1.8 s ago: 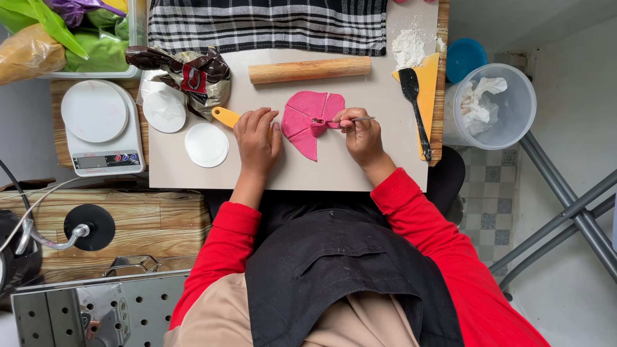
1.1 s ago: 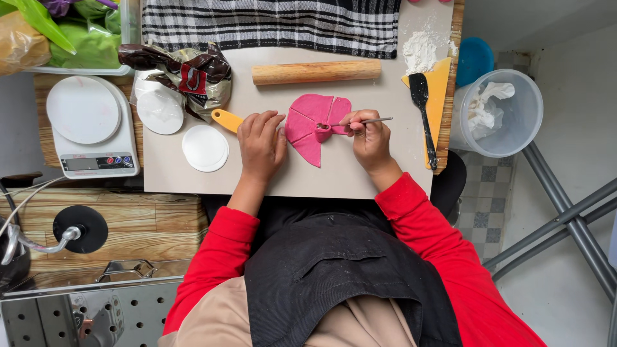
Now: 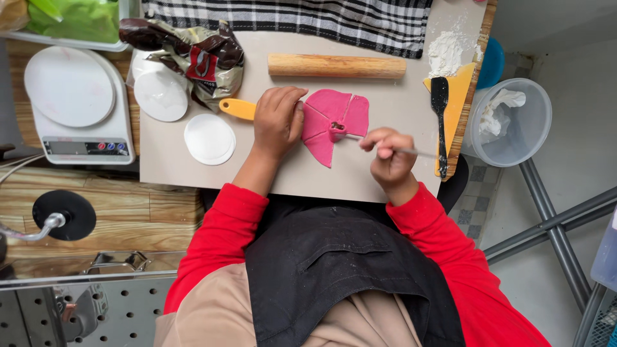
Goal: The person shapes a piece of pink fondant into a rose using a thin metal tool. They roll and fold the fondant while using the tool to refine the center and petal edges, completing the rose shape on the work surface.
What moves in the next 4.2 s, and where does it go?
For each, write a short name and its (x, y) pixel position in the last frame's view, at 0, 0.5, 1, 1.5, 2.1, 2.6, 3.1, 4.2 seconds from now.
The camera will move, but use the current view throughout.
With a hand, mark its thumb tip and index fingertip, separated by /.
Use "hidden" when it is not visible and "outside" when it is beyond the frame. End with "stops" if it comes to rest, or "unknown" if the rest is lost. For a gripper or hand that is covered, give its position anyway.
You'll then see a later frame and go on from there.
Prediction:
thin metal sculpting tool: (390, 147) (366, 169) (361, 170) (352, 165) (343, 151) (339, 140) (361, 136) (390, 124)
left hand: (300, 103)/(304, 91) (296, 105)/(303, 93) (296, 106)/(302, 94) (295, 106)/(301, 94) (293, 108)/(299, 96) (292, 108)/(299, 96) (292, 108)/(298, 96) (321, 149)/(325, 135)
right hand: (381, 154)/(377, 146) (357, 178)/(357, 168) (350, 177)/(350, 169) (336, 169)/(339, 162) (330, 154)/(334, 149) (327, 144)/(331, 139) (351, 143)/(352, 134) (381, 122)/(388, 123)

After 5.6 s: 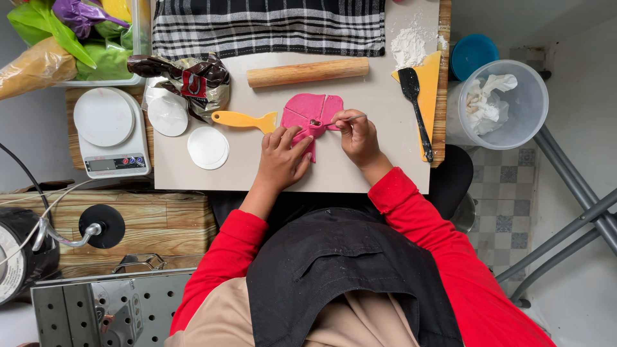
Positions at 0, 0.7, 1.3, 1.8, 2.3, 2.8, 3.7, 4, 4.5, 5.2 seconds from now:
thin metal sculpting tool: (341, 120) (340, 111) (335, 109) (348, 123) (327, 141) (317, 130) (320, 119) (329, 120) (335, 126) (324, 125)
left hand: (309, 155)/(311, 139) (307, 152)/(307, 138) (307, 150)/(305, 130) (306, 152)/(302, 127) (302, 150)/(298, 128) stops
right hand: (338, 122)/(342, 118) (333, 112)/(335, 109) (326, 109)/(329, 106) (339, 128)/(342, 122) (312, 142)/(316, 144) (306, 132)/(309, 133) (311, 121)/(312, 124) (318, 122)/(319, 124) (324, 128)/(326, 130) (310, 126)/(312, 128)

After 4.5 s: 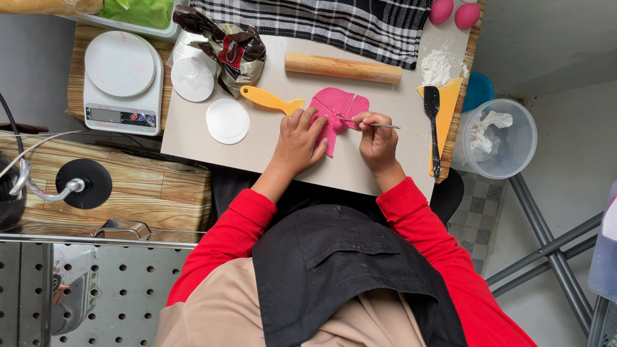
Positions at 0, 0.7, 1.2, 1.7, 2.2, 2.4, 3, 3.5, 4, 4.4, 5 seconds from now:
thin metal sculpting tool: (369, 123) (358, 121) (392, 105) (400, 110) stops
left hand: (325, 142)/(325, 119) (325, 140)/(325, 119) (323, 135)/(323, 115) (321, 133)/(320, 114) (316, 130)/(316, 111) (316, 129)/(316, 110) (320, 101)/(326, 80) (327, 112)/(328, 106) (338, 129)/(340, 114) (346, 143)/(328, 112) (358, 161)/(338, 126)
right hand: (364, 122)/(364, 125) (349, 118)/(349, 120) (392, 108)/(390, 102) (396, 106)/(388, 97) (352, 95)/(354, 95) (350, 96)/(355, 96) (346, 92)/(346, 96) (353, 96)/(354, 99) (350, 97)/(351, 99) (353, 100)/(353, 101) (353, 103)/(355, 102)

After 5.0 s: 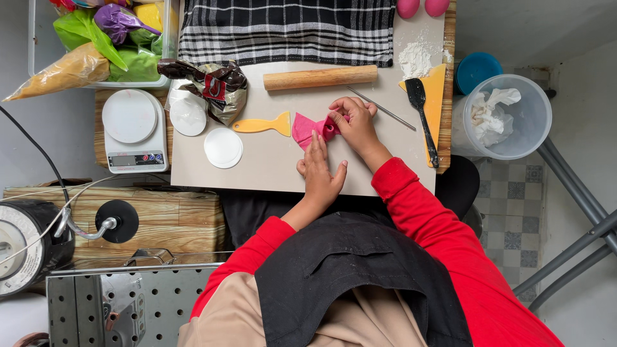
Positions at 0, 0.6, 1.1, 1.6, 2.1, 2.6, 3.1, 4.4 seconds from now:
left hand: (345, 165)/(318, 135) (348, 168)/(317, 135) (348, 168)/(317, 136) (349, 169)/(318, 136) (349, 174)/(318, 141) (351, 176)/(325, 142) (351, 177)/(333, 143) (331, 165)/(315, 138)
right hand: (328, 111)/(331, 110) (336, 115)/(333, 115) (337, 119)/(334, 117) (338, 124)/(337, 122) (340, 128)/(340, 123) (337, 130)/(338, 124) (337, 131)/(340, 127) (386, 112)/(396, 111)

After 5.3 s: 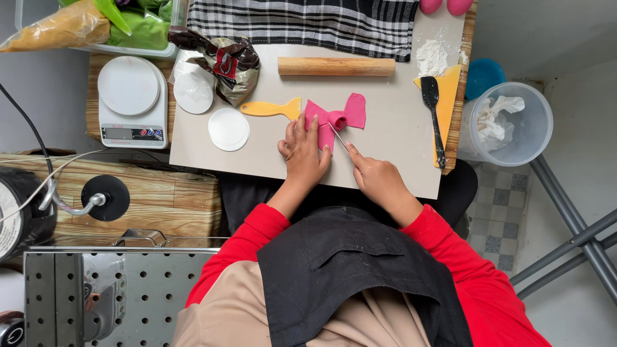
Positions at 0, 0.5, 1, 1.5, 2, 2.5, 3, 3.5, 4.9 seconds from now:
thin metal sculpting tool: (349, 148) (341, 148) (339, 147) (338, 143) (362, 141) (365, 151) (376, 148) (372, 146) (362, 151)
left hand: (326, 149)/(316, 119) (327, 151)/(321, 124) (326, 151)/(321, 124) (327, 151)/(321, 125) (325, 150)/(321, 125) (328, 153)/(327, 131) (333, 159)/(335, 130) (334, 160)/(338, 129) (332, 155)/(333, 127)
right hand: (358, 167)/(348, 147) (350, 167)/(341, 144) (347, 166)/(340, 142) (345, 162)/(339, 139) (349, 147)/(352, 143) (351, 144)/(353, 146) (359, 141)/(362, 143) (357, 140)/(360, 142) (349, 143)/(351, 146)

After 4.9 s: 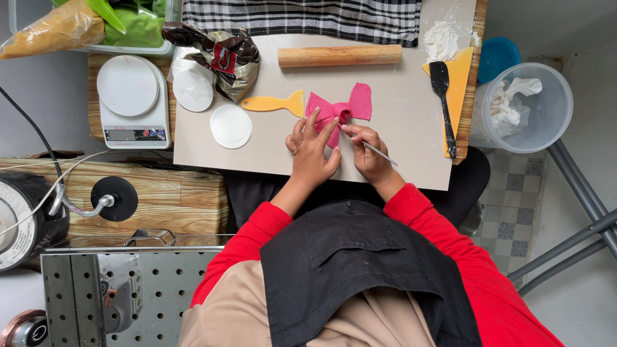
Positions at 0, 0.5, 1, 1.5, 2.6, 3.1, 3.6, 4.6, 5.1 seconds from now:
thin metal sculpting tool: (368, 146) (367, 147) (364, 151) (357, 155) (381, 156) (393, 141) stops
right hand: (354, 137)/(356, 140) (352, 137)/(355, 142) (348, 139)/(351, 144) (342, 142)/(347, 150) (366, 145)/(371, 152) (377, 131)/(382, 136) stops

